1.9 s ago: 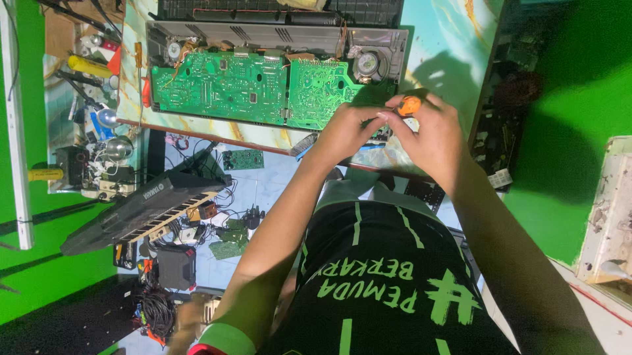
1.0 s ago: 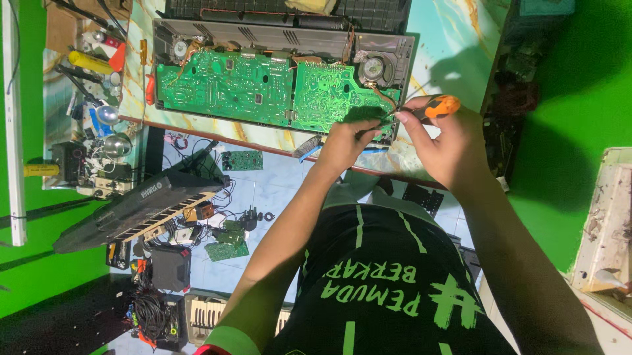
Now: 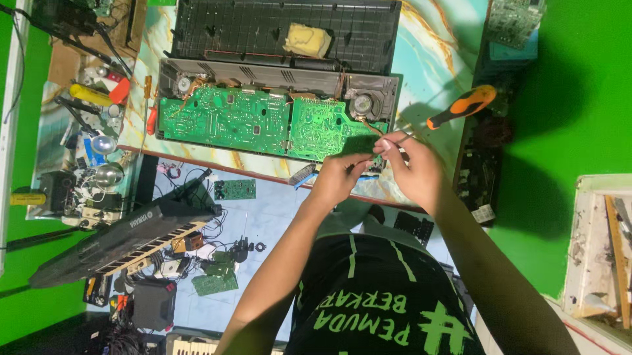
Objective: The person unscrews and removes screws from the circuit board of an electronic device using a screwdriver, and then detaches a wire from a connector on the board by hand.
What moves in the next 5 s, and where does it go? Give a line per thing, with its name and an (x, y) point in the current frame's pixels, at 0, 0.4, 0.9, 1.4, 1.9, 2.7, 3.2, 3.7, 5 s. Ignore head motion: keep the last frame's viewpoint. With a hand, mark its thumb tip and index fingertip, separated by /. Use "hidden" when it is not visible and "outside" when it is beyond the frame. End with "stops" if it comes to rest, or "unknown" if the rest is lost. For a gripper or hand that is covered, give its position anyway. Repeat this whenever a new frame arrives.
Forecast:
orange and black screwdriver: (446, 115) (382, 94) (355, 112) (311, 119) (338, 134) (348, 135) (364, 102) (372, 94) (368, 115)
left hand: (367, 168)/(368, 159) (344, 158)/(346, 158) (323, 145)/(330, 160) (330, 138)/(334, 152) (346, 151)/(346, 165) (345, 143)/(340, 167) (383, 124)/(385, 131) (389, 112)/(396, 117) (382, 133)/(380, 100)
right hand: (385, 147)/(381, 144) (389, 150)/(384, 148) (358, 166)/(364, 175) (335, 181)/(335, 174) (342, 172)/(350, 163) (360, 168)/(362, 164) (420, 141)/(419, 131) (464, 132)/(464, 129) (424, 140)/(425, 136)

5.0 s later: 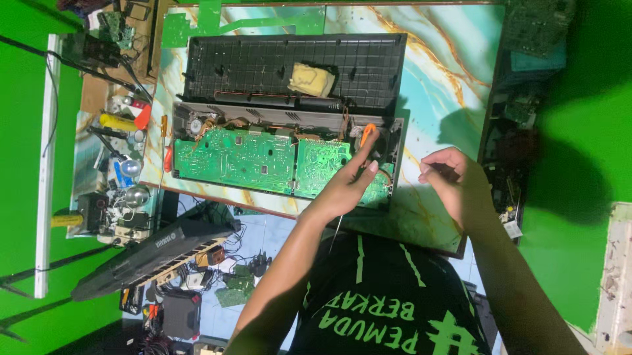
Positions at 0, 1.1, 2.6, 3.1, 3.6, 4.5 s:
orange and black screwdriver: (363, 148) (401, 173) (455, 195) (493, 238) (496, 247) (479, 163)
left hand: (377, 167)/(375, 132) (402, 180)/(402, 181) (354, 192)/(361, 185) (361, 194)/(365, 180) (368, 191)/(372, 175) (379, 165)/(373, 162)
right hand: (422, 170)/(424, 165) (430, 185)/(435, 178) (369, 193)/(369, 188) (409, 205)/(413, 205) (428, 203)/(429, 194) (397, 173)/(402, 173)

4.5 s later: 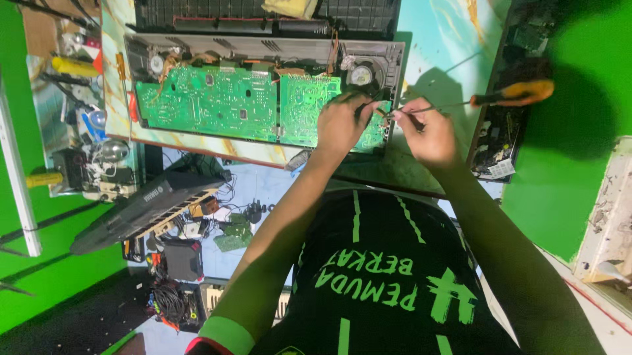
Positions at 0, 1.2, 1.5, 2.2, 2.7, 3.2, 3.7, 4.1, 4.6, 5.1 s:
orange and black screwdriver: (492, 98) (479, 117) (431, 103) (375, 85) (381, 96) (387, 92) (397, 97) (386, 100) (389, 104) (394, 106)
left hand: (375, 108)/(368, 105) (373, 113)/(373, 104) (370, 108)/(378, 88) (379, 103)/(385, 93) (383, 109)/(384, 85) (386, 104)/(387, 85) (392, 107)/(392, 85) (389, 111)/(391, 88) (388, 113)/(393, 90) (395, 113)/(397, 90)
right hand: (396, 116)/(401, 116) (396, 111)/(395, 106) (386, 110)/(388, 109) (414, 103)/(408, 76) (367, 114)/(361, 80) (384, 84)/(382, 72) (385, 106)/(376, 77) (381, 117)/(378, 83) (379, 120)/(388, 95) (395, 116)/(391, 92)

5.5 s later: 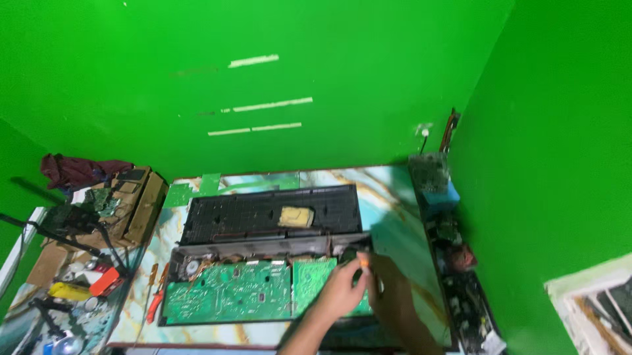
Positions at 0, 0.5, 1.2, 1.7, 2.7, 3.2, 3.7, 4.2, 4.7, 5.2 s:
orange and black screwdriver: (363, 262) (372, 262) (362, 268) (351, 272) (348, 256) (374, 261) (375, 257) (370, 265) (387, 267) (397, 255)
left hand: (367, 273)/(369, 260) (370, 275)/(371, 262) (362, 278)/(357, 263) (356, 281)/(355, 269) (346, 271)/(348, 261) (366, 273)/(365, 265) (364, 275)/(366, 271) (362, 273)/(360, 266) (347, 287)/(343, 271) (349, 278)/(351, 273)
right hand: (368, 268)/(364, 254) (373, 272)/(375, 255) (360, 277)/(358, 257) (355, 279)/(342, 260) (346, 264)/(346, 229) (364, 265)/(368, 227) (369, 268)/(370, 255) (363, 271)/(364, 265) stops

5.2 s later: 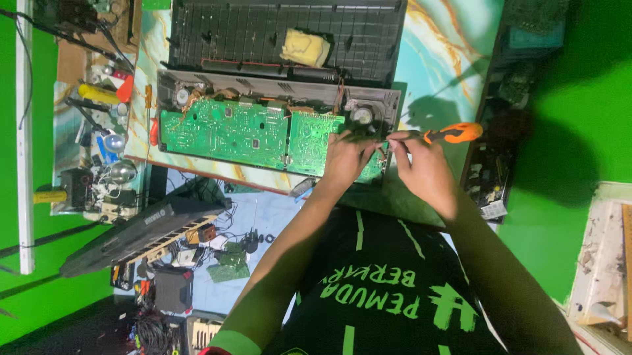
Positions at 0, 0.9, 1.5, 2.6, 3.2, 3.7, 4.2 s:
orange and black screwdriver: (444, 134) (520, 168) (513, 172) (464, 176) (457, 199) (400, 172) (369, 130)
left hand: (375, 147)/(379, 141) (417, 149)/(414, 145) (411, 154)/(418, 143) (365, 153)/(364, 139) (378, 151)/(377, 135) (378, 169)/(386, 148) (359, 133)/(363, 124)
right hand: (395, 145)/(393, 139) (467, 164)/(467, 161) (459, 162)/(459, 159) (387, 152)/(390, 148) (394, 155)/(398, 149) (367, 147)/(369, 135) (382, 124)/(376, 111)

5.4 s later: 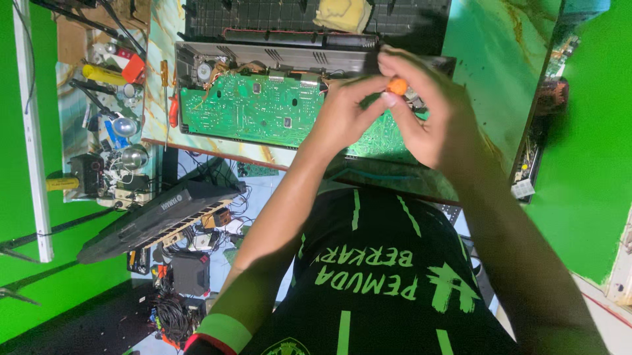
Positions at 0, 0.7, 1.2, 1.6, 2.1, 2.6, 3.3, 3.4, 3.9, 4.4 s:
left hand: (391, 102)/(390, 84) (389, 101)/(394, 82) (397, 99)/(394, 75) (399, 98)/(398, 78) (403, 103)/(403, 81) (401, 103)/(405, 82) (393, 101)/(402, 81) (394, 100)/(402, 84) (396, 101)/(397, 89) (398, 103)/(391, 92)
right hand: (387, 99)/(388, 63) (388, 95)/(377, 58) (385, 86)/(393, 60) (390, 82)/(402, 57) (396, 99)/(391, 72) (389, 104)/(397, 53) (393, 99)/(410, 34) (392, 94)/(416, 34) (395, 110)/(415, 42) (391, 111)/(394, 103)

